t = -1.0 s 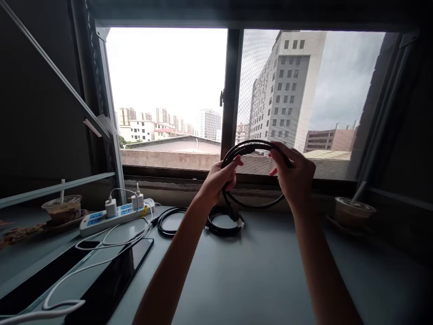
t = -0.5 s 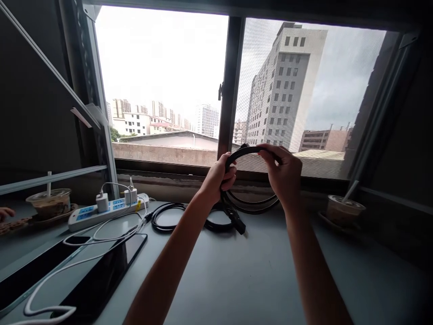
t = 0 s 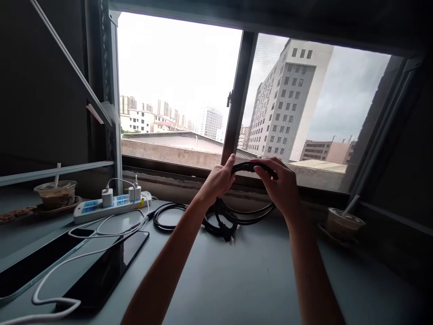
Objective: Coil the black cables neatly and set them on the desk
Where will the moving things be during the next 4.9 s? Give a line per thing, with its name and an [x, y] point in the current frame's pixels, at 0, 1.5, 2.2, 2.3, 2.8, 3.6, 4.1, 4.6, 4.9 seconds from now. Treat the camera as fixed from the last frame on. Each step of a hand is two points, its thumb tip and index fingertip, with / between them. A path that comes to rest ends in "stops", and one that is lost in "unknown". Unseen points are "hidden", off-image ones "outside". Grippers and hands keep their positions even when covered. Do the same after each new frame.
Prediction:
coiled black cable: [246, 191] [239, 250] [232, 251] [232, 251] [229, 252] [229, 264] [227, 264] [222, 261] [221, 261]
left hand: [238, 155]/[229, 182] [222, 228]/[223, 237] [218, 223]/[218, 239] [218, 223]/[218, 238] [218, 223]/[217, 230] [223, 232]/[215, 243] [220, 227]/[216, 241] [217, 222]/[207, 239] [217, 221]/[207, 238]
right hand: [256, 167]/[252, 162] [242, 219]/[248, 233] [237, 236]/[238, 222] [238, 237]/[238, 222] [241, 236]/[236, 229] [240, 242]/[237, 239] [235, 241]/[231, 237] [234, 239]/[230, 234] [235, 240]/[234, 236]

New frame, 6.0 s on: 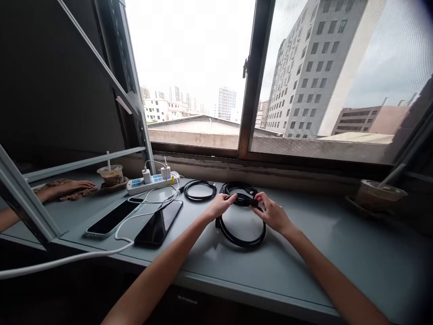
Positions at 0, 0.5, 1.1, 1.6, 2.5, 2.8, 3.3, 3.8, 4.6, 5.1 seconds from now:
coiled black cable: [242, 222] [244, 226] [248, 205] [246, 207] [244, 188] [242, 187] [243, 189] [247, 191] [244, 190] [244, 189]
left hand: [239, 194]/[230, 204] [244, 205]/[237, 209] [237, 203]/[232, 206] [231, 187]/[232, 206] [228, 180]/[228, 187] [230, 178]/[230, 183] [230, 182]/[228, 183] [244, 188]/[242, 184] [254, 203]/[252, 203] [256, 202]/[253, 202]
right hand: [253, 206]/[254, 200] [250, 208]/[247, 204] [262, 194]/[262, 199] [258, 199]/[260, 198] [254, 178]/[253, 177] [253, 178]/[253, 179] [254, 182]/[255, 183] [255, 187]/[258, 186] [253, 197]/[259, 199] [253, 196]/[257, 198]

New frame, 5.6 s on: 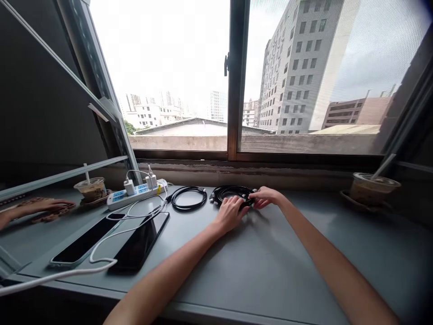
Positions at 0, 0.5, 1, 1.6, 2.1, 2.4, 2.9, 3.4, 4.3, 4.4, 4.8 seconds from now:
left hand: [248, 208]/[245, 206] [247, 209]/[245, 207] [247, 212]/[246, 203] [248, 212]/[242, 205] [244, 210]/[242, 205] [244, 211]/[243, 206] [222, 196]/[222, 197] [202, 202]/[203, 203] [205, 201]/[199, 199] [205, 202]/[199, 202] [200, 197]/[199, 199]

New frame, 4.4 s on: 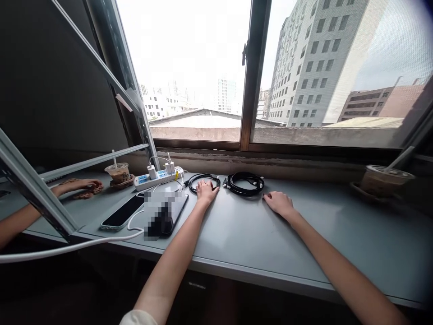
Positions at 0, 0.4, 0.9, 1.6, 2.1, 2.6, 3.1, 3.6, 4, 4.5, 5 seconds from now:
left hand: [219, 186]/[213, 187] [215, 182]/[213, 184] [219, 188]/[214, 187] [218, 188]/[214, 187] [217, 188]/[215, 187] [217, 187]/[216, 189] [218, 188]/[215, 189] [218, 188]/[215, 189] [219, 189]/[215, 188] [220, 190]/[215, 190] [219, 199]/[214, 195]

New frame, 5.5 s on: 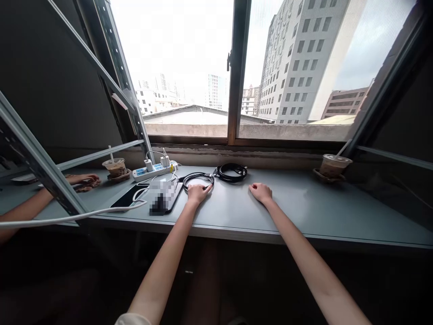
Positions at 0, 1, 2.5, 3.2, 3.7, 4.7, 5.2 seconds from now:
thinner coiled black cable: [198, 182] [208, 185] [206, 185] [209, 185] [210, 185] [206, 184] [206, 190]
left hand: [213, 186]/[206, 194] [218, 188]/[207, 197] [219, 189]/[208, 197] [221, 191]/[209, 198] [221, 193]/[210, 200] [220, 192]/[213, 199] [220, 197]/[216, 202]
right hand: [250, 188]/[253, 190] [247, 188]/[251, 195] [250, 186]/[255, 193] [250, 185]/[254, 191] [249, 187]/[252, 189] [248, 181]/[250, 187] [247, 179]/[251, 187]

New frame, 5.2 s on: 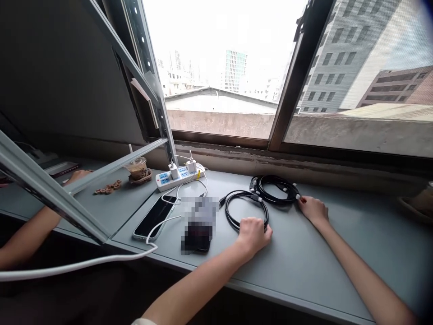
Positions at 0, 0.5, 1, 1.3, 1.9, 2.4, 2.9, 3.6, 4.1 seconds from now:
thinner coiled black cable: [246, 211] [247, 213] [249, 213] [248, 213] [246, 213] [247, 212] [248, 211] [251, 214] [268, 204]
left hand: [268, 227]/[260, 231] [271, 227]/[261, 231] [272, 226]/[259, 231] [270, 225]/[258, 231] [268, 225]/[258, 231] [270, 224]/[259, 231] [271, 224]/[259, 230] [273, 223]/[262, 235] [292, 172]/[285, 184]
right hand: [296, 198]/[301, 208] [296, 197]/[299, 206] [295, 200]/[298, 201] [294, 200]/[297, 201] [292, 195]/[294, 201] [301, 189]/[296, 194] [292, 191]/[294, 198] [313, 192]/[304, 195] [292, 182]/[296, 204]

